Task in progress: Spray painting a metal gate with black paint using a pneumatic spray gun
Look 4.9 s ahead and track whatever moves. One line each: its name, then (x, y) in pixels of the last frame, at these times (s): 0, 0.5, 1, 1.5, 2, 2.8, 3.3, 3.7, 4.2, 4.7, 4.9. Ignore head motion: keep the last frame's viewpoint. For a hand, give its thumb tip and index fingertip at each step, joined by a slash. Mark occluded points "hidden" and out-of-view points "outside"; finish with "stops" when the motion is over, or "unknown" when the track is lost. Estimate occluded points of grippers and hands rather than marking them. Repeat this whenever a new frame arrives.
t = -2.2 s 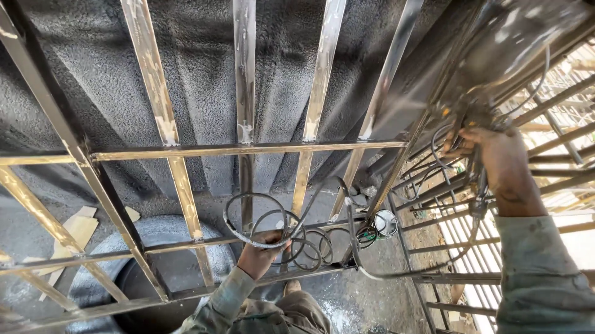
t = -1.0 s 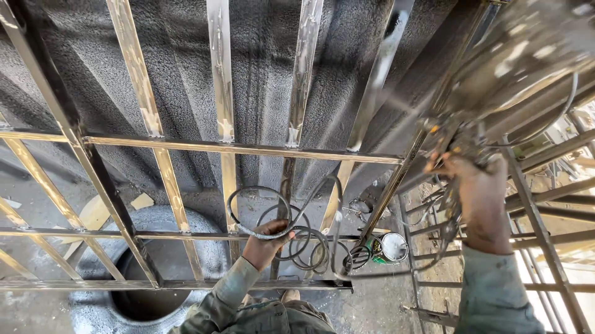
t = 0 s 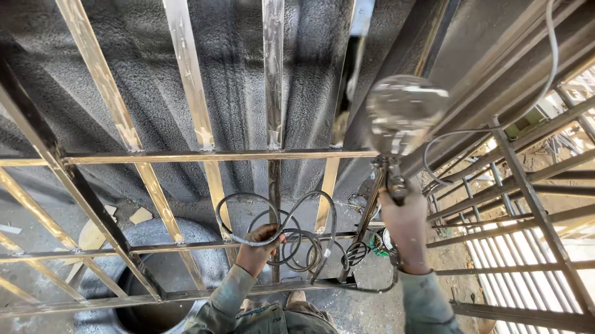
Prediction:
metal spray gun with paint cup: (398, 148) (378, 73) (380, 51) (364, 127) (352, 150) (352, 75) (306, 94) (453, 45) (416, 69) (471, 69) (420, 67)
coiled black air hose: (284, 232) (276, 234) (276, 229) (277, 232) (278, 232) (274, 233) (270, 233) (267, 235) (236, 239) (223, 246) (221, 245)
left hand: (285, 236)/(285, 230) (267, 239)/(269, 233) (267, 236)/(269, 228) (275, 236)/(277, 231) (274, 239)/(275, 234) (268, 236)/(270, 230) (262, 236)/(265, 231) (258, 238)/(259, 232) (229, 245)/(232, 242) (213, 254)/(217, 246) (213, 253)/(217, 248)
right hand: (382, 195)/(384, 185) (370, 130)/(390, 117) (377, 114)/(401, 90) (367, 178)/(384, 159) (358, 200)/(366, 191) (368, 126)/(381, 99) (331, 132)/(340, 109) (405, 100)/(415, 88) (368, 108)/(380, 95) (420, 98)/(436, 85) (374, 101)/(400, 98)

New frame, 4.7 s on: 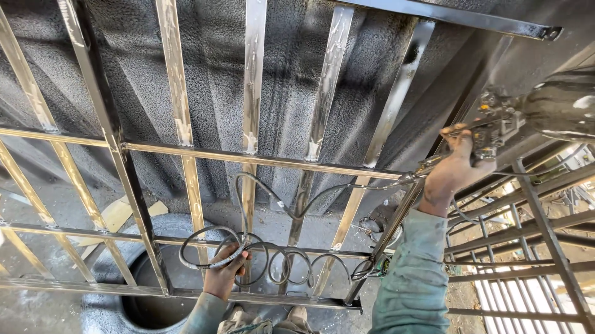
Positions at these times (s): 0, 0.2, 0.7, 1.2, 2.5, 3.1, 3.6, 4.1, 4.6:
metal spray gun with paint cup: (521, 113) (472, 105) (366, 91) (414, 91) (271, 71) (382, 88) (463, 97) (461, 93) (304, 50)
coiled black air hose: (253, 247) (252, 245) (222, 249) (219, 246) (185, 249) (201, 252) (215, 250) (222, 249) (200, 248)
left hand: (244, 252)/(246, 246) (244, 251)/(247, 248) (222, 256)/(224, 253) (215, 254)/(216, 249) (191, 262)/(195, 255) (196, 261)/(200, 257) (205, 260)/(211, 255) (214, 261)/(220, 253) (197, 257)/(201, 253)
right hand: (468, 133)/(485, 123) (424, 130)/(448, 130) (326, 128)/(366, 115) (368, 118)/(387, 121) (237, 109)/(241, 96) (333, 113)/(341, 106) (419, 119)/(427, 117) (419, 119)/(431, 119) (274, 89)/(288, 87)

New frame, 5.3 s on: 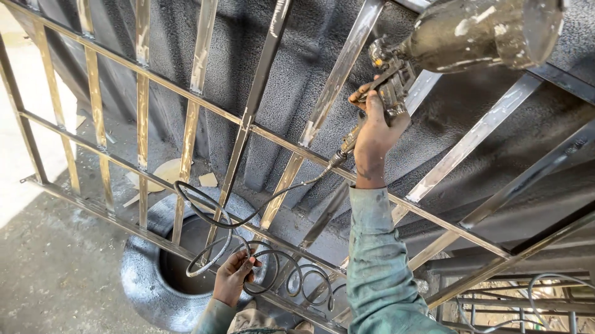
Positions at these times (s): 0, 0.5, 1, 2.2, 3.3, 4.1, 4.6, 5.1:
metal spray gun with paint cup: (411, 58) (361, 26) (418, 56) (516, 75) (464, 47) outside outside outside
coiled black air hose: (244, 243) (234, 247) (247, 244) (284, 243) (219, 244) (179, 220) (177, 182) (149, 165)
left hand: (252, 259)/(255, 251) (245, 263)/(249, 255) (255, 260)/(258, 254) (286, 256)/(286, 256) (184, 266)/(186, 257) (141, 228)/(138, 221) (139, 198)/(141, 190) (122, 178)/(128, 173)
right hand: (371, 91)/(381, 84) (326, 64)/(320, 58) (374, 88)/(382, 91) (459, 117)/(454, 112) (417, 93)/(423, 94) (411, 46)/(420, 44) outside/(398, 0) outside

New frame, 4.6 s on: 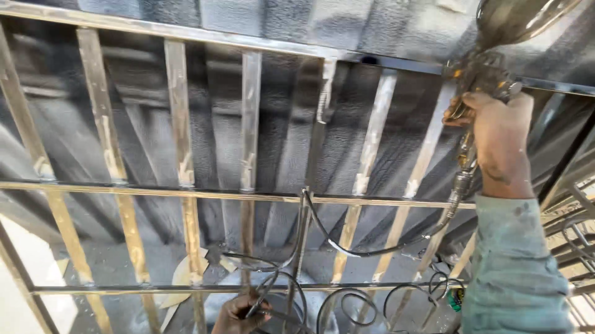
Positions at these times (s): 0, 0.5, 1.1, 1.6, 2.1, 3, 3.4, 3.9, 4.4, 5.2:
metal spray gun with paint cup: (488, 60) (362, 47) (448, 55) (355, 58) (350, 64) (367, 193) (390, 133) (415, 102) (384, 188) (369, 235)
coiled black air hose: (293, 278) (263, 276) (276, 283) (260, 285) (240, 292) (268, 296) (265, 298) (260, 295) (269, 300) (277, 331)
left hand: (269, 312)/(267, 304) (246, 302)/(249, 294) (253, 301)/(254, 296) (240, 298)/(241, 292) (229, 306)/(228, 303) (253, 309)/(252, 304) (254, 311)/(248, 309) (248, 311)/(244, 307) (254, 311)/(253, 310) outside
right hand: (471, 91)/(495, 86) (356, 73)/(352, 68) (436, 83)/(438, 80) (346, 75)/(340, 74) (342, 75)/(336, 71) (362, 229)/(361, 216) (382, 162)/(384, 161) (403, 127)/(401, 122) (374, 228)/(371, 215) (355, 275)/(353, 266)

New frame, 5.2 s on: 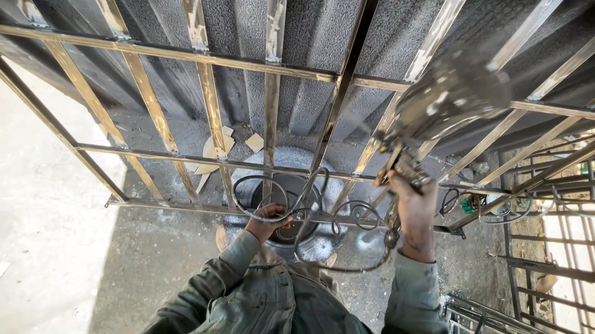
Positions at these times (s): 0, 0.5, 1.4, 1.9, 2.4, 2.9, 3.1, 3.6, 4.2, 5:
metal spray gun with paint cup: (418, 130) (398, 156) (339, 213) (328, 218) (335, 213) (329, 225) (320, 220) (367, 203) (381, 178) (441, 113)
coiled black air hose: (297, 209) (292, 221) (280, 253) (280, 259) (275, 258) (272, 254) (275, 252) (292, 242) (318, 246) (357, 249)
left hand: (291, 218)/(291, 212) (290, 234)/(287, 232) (287, 260)/(284, 259) (281, 264)/(279, 263) (280, 263)/(277, 261) (276, 263)/(274, 262) (276, 259)/(273, 260) (293, 245)/(290, 252) (314, 243)/(315, 251) (349, 246)/(346, 242)
right hand: (389, 171)/(389, 162) (375, 191)/(376, 182) (328, 236)/(328, 236) (317, 243)/(318, 243) (322, 235)/(323, 234) (317, 241)/(319, 239) (314, 241)/(313, 242) (350, 223)/(358, 222) (372, 208)/(374, 203) (438, 144)/(433, 141)

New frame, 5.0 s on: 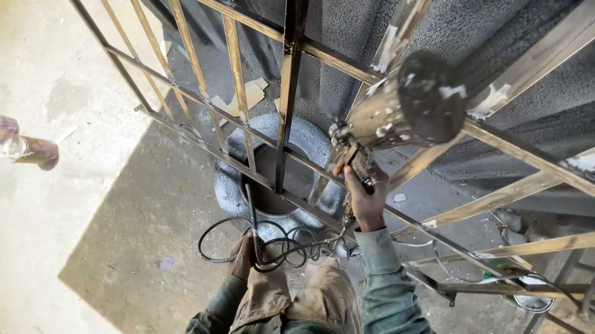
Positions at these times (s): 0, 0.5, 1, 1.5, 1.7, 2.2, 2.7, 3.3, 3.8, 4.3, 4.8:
metal spray gun with paint cup: (367, 128) (343, 149) (356, 147) (332, 163) (346, 152) (384, 107) (407, 62) (427, 22) outside outside (439, 3)
coiled black air hose: (260, 243) (268, 245) (268, 244) (271, 253) (266, 251) (268, 251) (270, 245) (274, 243) (264, 238) (262, 236) (272, 244)
left hand: (250, 234)/(258, 231) (259, 238)/(268, 248) (261, 236)/(271, 246) (264, 246)/(273, 258) (264, 245)/(272, 258) (264, 241)/(273, 245) (262, 237)/(276, 248) (267, 236)/(279, 246) (261, 235)/(275, 246) stops
right hand: (345, 166)/(343, 160) (343, 187)/(339, 192) (336, 177)/(332, 182) (326, 201)/(323, 202) (332, 188)/(327, 190) (351, 149)/(376, 146) (374, 128)/(373, 135) (383, 109)/(378, 101) outside outside (404, 82)/(401, 78)

